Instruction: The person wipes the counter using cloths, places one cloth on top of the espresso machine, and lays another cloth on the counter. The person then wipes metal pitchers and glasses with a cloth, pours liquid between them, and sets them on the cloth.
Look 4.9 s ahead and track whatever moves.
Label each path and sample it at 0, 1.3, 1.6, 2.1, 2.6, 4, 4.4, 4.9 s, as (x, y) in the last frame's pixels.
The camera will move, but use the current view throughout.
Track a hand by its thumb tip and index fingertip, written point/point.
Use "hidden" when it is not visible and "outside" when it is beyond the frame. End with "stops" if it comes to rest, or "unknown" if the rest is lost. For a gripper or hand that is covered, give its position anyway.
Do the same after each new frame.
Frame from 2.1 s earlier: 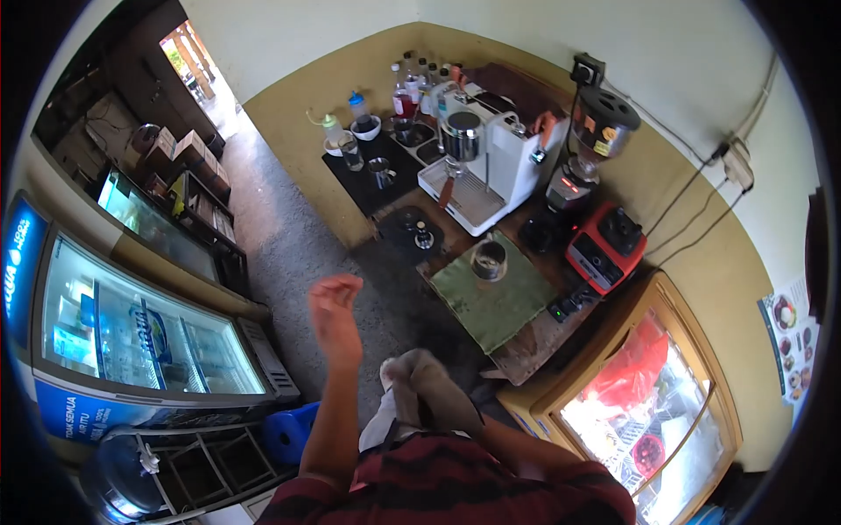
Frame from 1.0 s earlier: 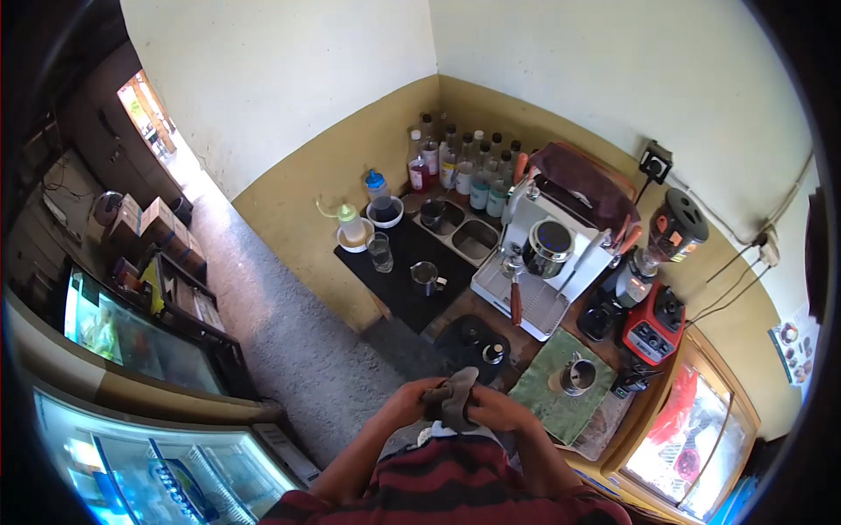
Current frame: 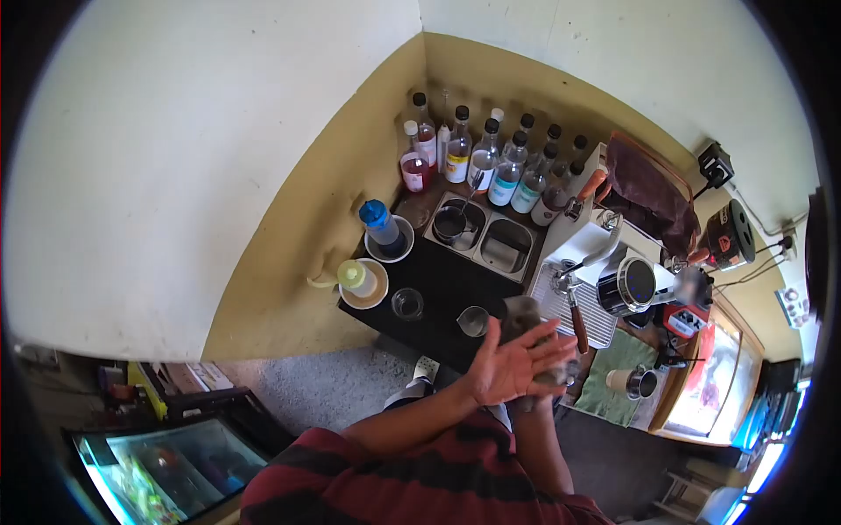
gray cloth: (523, 322) (449, 257) (449, 257) (449, 257) (449, 253) (557, 390) (582, 400) (627, 421)
left hand: (496, 321)/(558, 328) (421, 295)/(420, 273) (423, 324)/(421, 279) (475, 289)/(473, 274) (459, 270)/(456, 261) (528, 400)/(559, 385) (555, 407)/(581, 398) (603, 426)/(617, 420)
right hand: (550, 338)/(532, 323) (478, 335)/(497, 310) (465, 337)/(487, 326) (474, 352)/(500, 334) (517, 384)/(521, 374) (556, 405)/(553, 379) (583, 406)/(581, 390) (632, 430)/(623, 410)

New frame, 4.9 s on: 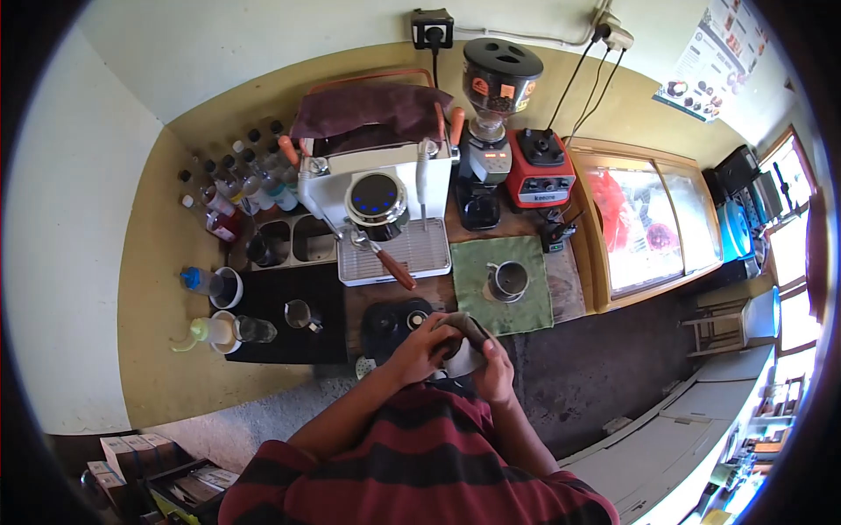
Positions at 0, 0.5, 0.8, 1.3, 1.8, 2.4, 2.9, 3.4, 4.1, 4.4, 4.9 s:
gray cloth: (464, 336) (341, 348) (301, 343) (293, 333) (341, 335) (552, 306) (579, 299) stops
metal coffee drip filter: (509, 280) (509, 280) (509, 280) (509, 280) (509, 280) (509, 280) (513, 279) (532, 270) (514, 280) (513, 277) (551, 262)
left hand: (447, 353)/(457, 340) (333, 360)/(329, 348) (307, 360)/(289, 342) (296, 345)/(287, 329) (336, 352)/(342, 321) (510, 299)/(507, 249) (522, 296)/(520, 253) (547, 287)/(541, 238) (525, 295)/(518, 254) (524, 293)/(515, 252) (562, 288)/(564, 249)
right hand: (486, 342)/(465, 324) (404, 349)/(399, 337) (314, 341)/(324, 318) (309, 325)/(319, 323) (370, 327)/(364, 315) (560, 298)/(564, 291) (582, 294)/(581, 290) (580, 287)/(580, 284) stops

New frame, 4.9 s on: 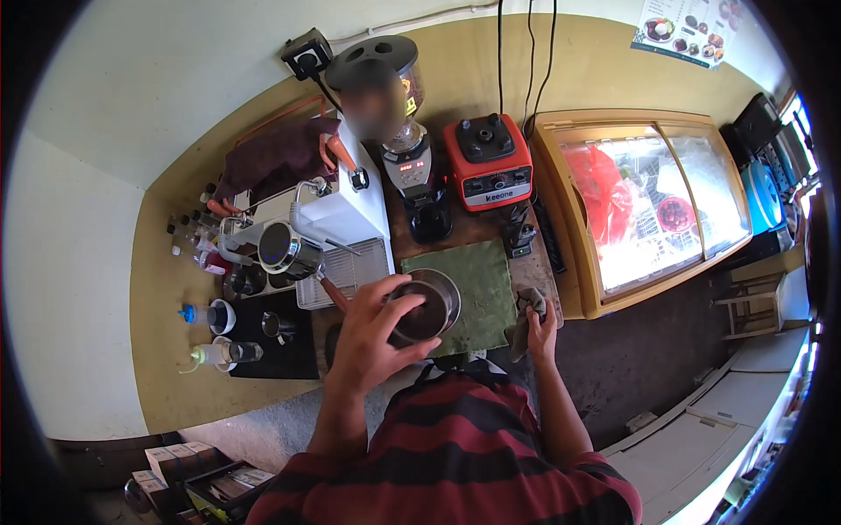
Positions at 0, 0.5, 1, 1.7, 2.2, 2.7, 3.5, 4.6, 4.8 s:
gray cloth: (527, 315) (529, 318) (496, 325) (300, 358) (301, 358) (282, 356) (288, 353) stops
small metal pitcher: (273, 324) (273, 324) (273, 324) (273, 324) (273, 324) (273, 324) (277, 324) (452, 441) (489, 471)
metal coffee drip filter: (424, 306) (441, 305) (435, 303) (435, 303) (389, 327) (369, 288) (391, 318) stops
small clear drinking glass: (465, 299) (465, 299) (465, 299) (465, 299) (465, 299) (465, 299) (465, 299) (514, 434) (530, 455)
left hand: (431, 340)/(419, 298) (446, 324)/(437, 298) (448, 359)/(419, 333) (288, 373)/(269, 358) (294, 361)/(281, 353) (287, 349)/(273, 341) (283, 342)/(287, 342) (435, 437)/(427, 429) (473, 466)/(463, 456)
right hand: (531, 306)/(536, 299) (532, 313)/(537, 305) (503, 313)/(497, 310) (404, 327)/(408, 284) (376, 347)/(381, 310) (361, 308)/(364, 272) (401, 348)/(425, 328) (482, 457)/(516, 448) (510, 484)/(542, 476)

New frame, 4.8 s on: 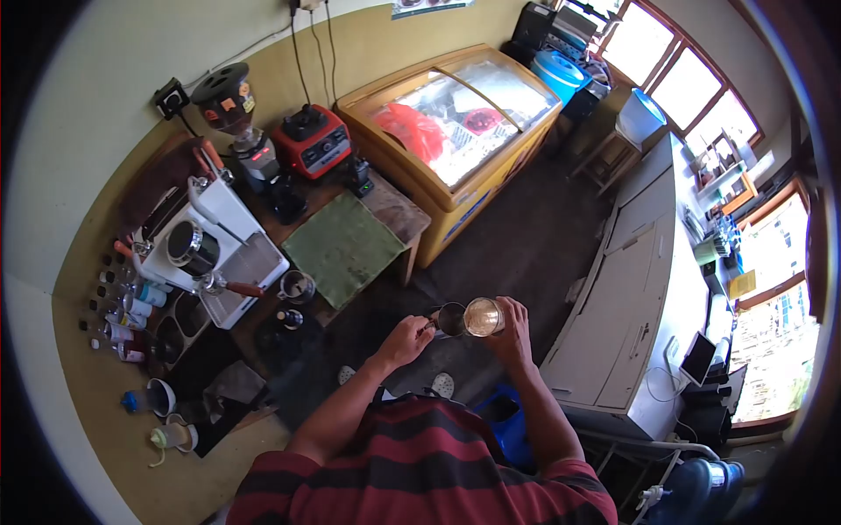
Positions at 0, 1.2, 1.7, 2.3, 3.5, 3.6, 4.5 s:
small metal pitcher: (451, 319) (551, 330) (462, 323) (360, 285) (335, 244) stops
metal coffee drip filter: (297, 287) (297, 287) (297, 287) (297, 287) (296, 280) (298, 284) (360, 214)
small clear drinking glass: (484, 318) (582, 315) (499, 303) (378, 232) (362, 203) (360, 207) (383, 216)
left hand: (435, 329)/(423, 333) (535, 337)/(524, 344) (446, 334)/(438, 338) (351, 302)/(351, 312) (304, 270)/(281, 267) (308, 278)/(281, 269) (370, 218)/(353, 192)
right hand: (485, 335)/(499, 299) (589, 322)/(595, 293) (493, 322)/(504, 291) (372, 245)/(382, 219) (367, 225)/(365, 185) (365, 229)/(361, 196) (375, 239)/(376, 213)

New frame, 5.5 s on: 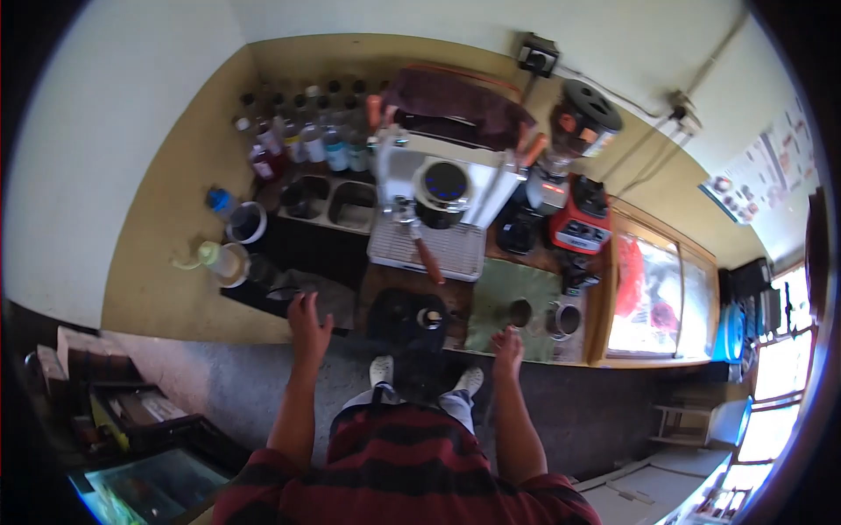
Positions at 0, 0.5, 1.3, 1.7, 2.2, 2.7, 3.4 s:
gray cloth: (322, 297) (323, 289) (312, 265) (312, 265) hidden hidden hidden
small metal pitcher: (518, 315) (493, 377) (503, 307) (510, 298) (510, 298) hidden hidden
left hand: (329, 316)/(316, 294) (312, 287)/(315, 277) (285, 287)/(246, 283) (285, 295)/(259, 294) (516, 395)/(522, 384) (616, 471)/(620, 465) (698, 480)/(699, 480)
right hand: (512, 329)/(506, 330) (489, 395)/(481, 395) (495, 320)/(489, 323) (492, 351)/(492, 347) (531, 421)/(526, 415) (618, 494)/(616, 489) (672, 505)/(668, 504)

